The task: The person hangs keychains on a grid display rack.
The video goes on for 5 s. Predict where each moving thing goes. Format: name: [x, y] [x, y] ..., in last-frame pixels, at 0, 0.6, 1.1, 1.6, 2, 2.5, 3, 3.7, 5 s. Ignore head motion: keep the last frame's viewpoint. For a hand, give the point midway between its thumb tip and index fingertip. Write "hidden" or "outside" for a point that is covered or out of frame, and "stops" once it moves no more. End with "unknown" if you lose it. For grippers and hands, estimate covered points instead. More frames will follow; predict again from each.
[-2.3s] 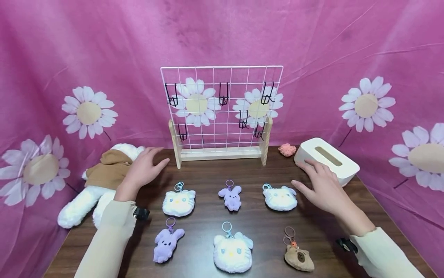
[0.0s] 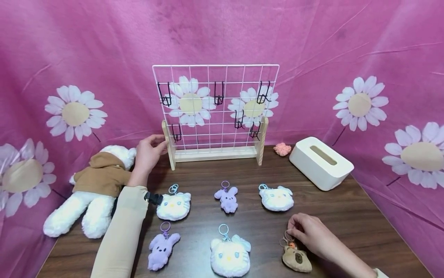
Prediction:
brown capybara plush keychain: [296, 259] [293, 246] [284, 225] [282, 213] [281, 200] [273, 182] [267, 170] [260, 159] [253, 150]
right hand: [295, 235] [295, 221] [298, 213] [298, 200] [293, 182] [284, 163] [277, 152] [270, 141] [265, 135]

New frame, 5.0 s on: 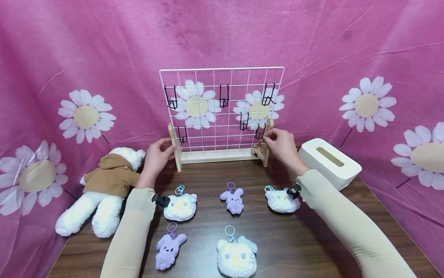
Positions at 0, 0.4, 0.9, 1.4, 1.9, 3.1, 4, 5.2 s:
right hand: [270, 136] [270, 136] [273, 141] [263, 159] [243, 201] [232, 232] [233, 235] [235, 230]

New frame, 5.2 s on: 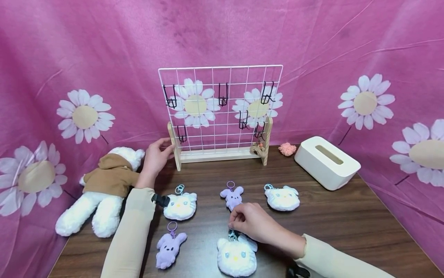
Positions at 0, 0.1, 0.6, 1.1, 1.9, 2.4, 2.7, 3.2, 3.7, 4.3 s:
white cat plush keychain: [237, 257] [237, 257] [236, 252] [235, 242] [235, 208] [240, 193] [243, 181] [244, 162] [247, 152] [248, 148]
right hand: [235, 228] [235, 227] [236, 222] [238, 219] [241, 197] [248, 177] [251, 165] [253, 144] [254, 131] [256, 128]

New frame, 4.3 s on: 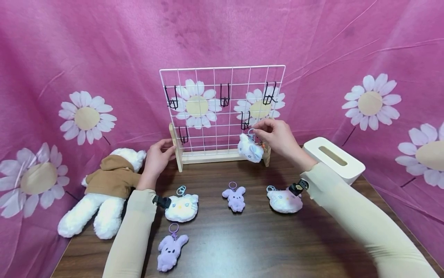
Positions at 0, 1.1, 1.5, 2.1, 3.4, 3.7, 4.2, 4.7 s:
right hand: [258, 129] [253, 123] [254, 122] [260, 123] [208, 189] [198, 205] [187, 224] [176, 236]

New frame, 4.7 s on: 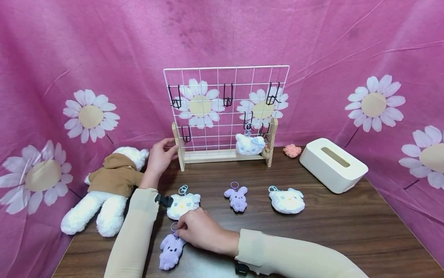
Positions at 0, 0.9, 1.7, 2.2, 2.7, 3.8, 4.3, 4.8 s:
purple bunny plush keychain: [171, 251] [172, 260] [172, 260] [172, 262] [176, 263] [176, 260] [176, 245] [178, 228]
right hand: [178, 235] [181, 246] [174, 241] [178, 244] [180, 247] [173, 239] [173, 228] [175, 218]

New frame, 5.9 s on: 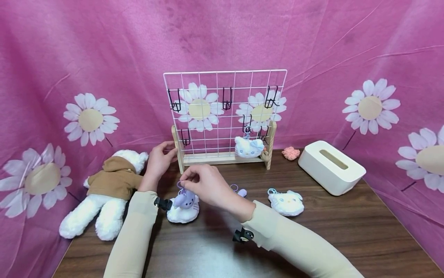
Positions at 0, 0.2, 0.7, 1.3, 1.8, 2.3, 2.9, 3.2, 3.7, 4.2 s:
purple bunny plush keychain: [185, 200] [187, 195] [187, 179] [186, 167] [190, 161] [188, 158] stops
right hand: [184, 185] [187, 179] [187, 162] [187, 149] [190, 145] [191, 141] [191, 142] [191, 141] [192, 142] [199, 147]

